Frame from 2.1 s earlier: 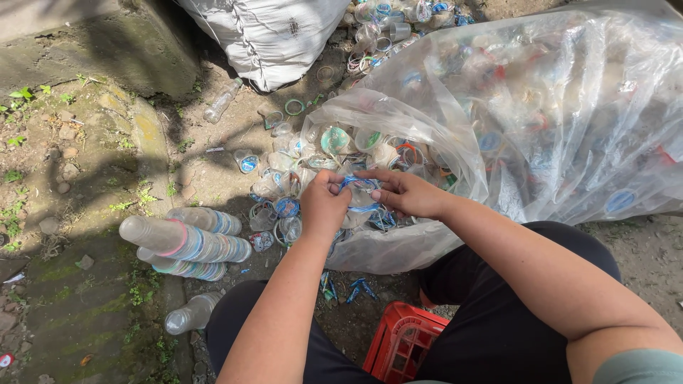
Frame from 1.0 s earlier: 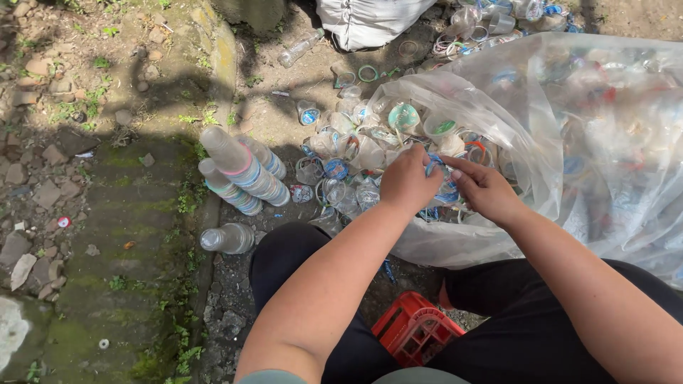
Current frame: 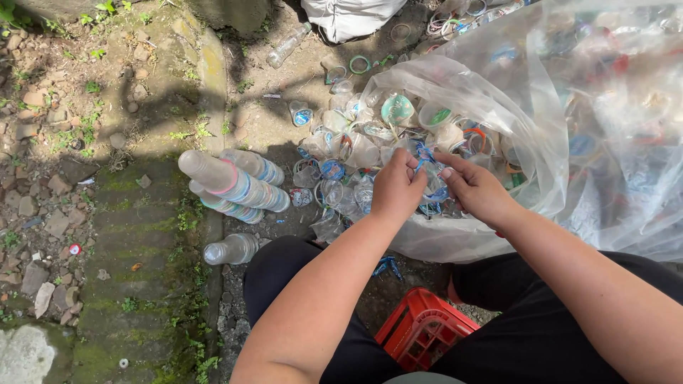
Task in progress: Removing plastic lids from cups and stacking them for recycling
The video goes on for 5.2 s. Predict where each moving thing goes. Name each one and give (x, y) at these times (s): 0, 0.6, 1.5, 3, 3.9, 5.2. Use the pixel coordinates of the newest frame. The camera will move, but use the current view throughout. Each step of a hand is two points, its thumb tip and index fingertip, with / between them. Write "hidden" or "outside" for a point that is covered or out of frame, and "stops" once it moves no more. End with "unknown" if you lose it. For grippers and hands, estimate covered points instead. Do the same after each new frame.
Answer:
clear plastic cup with blue rim: (431, 179) (434, 186) (414, 180) (416, 228) (410, 206) (417, 220)
red utility knife: (498, 233) (495, 238) (526, 222) hidden (490, 261) hidden
blue printed film lid: (424, 156) (423, 163) (519, 144) hidden hidden hidden
left hand: (422, 173)/(414, 169) (422, 177)/(415, 172) (394, 182)/(384, 178) (408, 209)/(405, 208) (392, 203)/(388, 203) (407, 224)/(403, 203)
right hand: (449, 170)/(437, 158) (447, 176)/(435, 162) (521, 161)/(527, 146) (441, 227)/(425, 211) (462, 203)/(457, 182) (435, 226)/(424, 204)

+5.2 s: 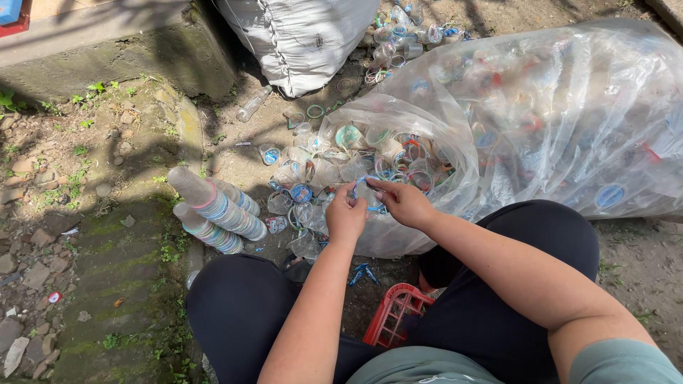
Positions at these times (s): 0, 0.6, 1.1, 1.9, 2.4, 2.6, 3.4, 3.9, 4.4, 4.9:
clear plastic cup with blue rim: (367, 196) (375, 207) (373, 210) (375, 197) (376, 204) (369, 215) (363, 202) (367, 214) (367, 219) (370, 227)
red utility knife: hidden hidden hidden hidden hidden hidden (435, 216) (426, 214) (416, 222) (432, 217)
left hand: (361, 202)/(356, 188) (363, 204)/(361, 203) (362, 200)/(363, 200) (360, 200)/(358, 198) (363, 207)/(356, 207) (359, 207)/(351, 201) (347, 196)/(344, 200) (357, 202)/(354, 200) (360, 200)/(358, 199) (358, 206)/(358, 205)
right hand: (380, 195)/(369, 180) (383, 205)/(371, 195) (382, 206)/(371, 195) (393, 181)/(386, 169) (386, 195)/(376, 187) (378, 205)/(366, 198) (415, 166)/(408, 158) (393, 191)/(380, 185) (387, 201)/(374, 199) (397, 203)/(375, 189)

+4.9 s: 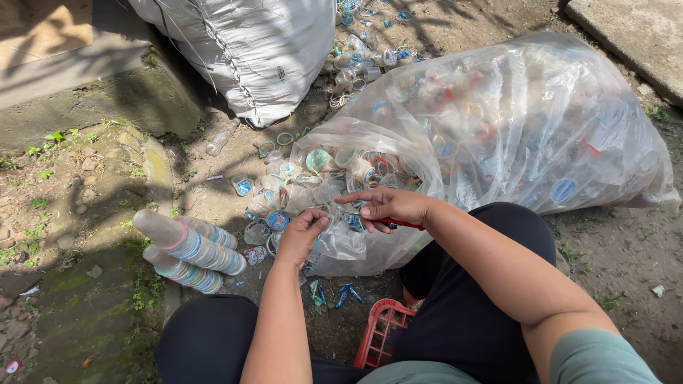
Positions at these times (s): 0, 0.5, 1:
clear plastic cup with blue rim: (341, 239) (344, 253) (343, 256)
red utility knife: (397, 222) (395, 231) (385, 233)
left hand: (328, 219)/(328, 218) (340, 226)/(337, 227) (342, 231)/(343, 230)
right hand: (362, 212)/(341, 201) (362, 226)/(339, 220) (362, 225)/(342, 225)

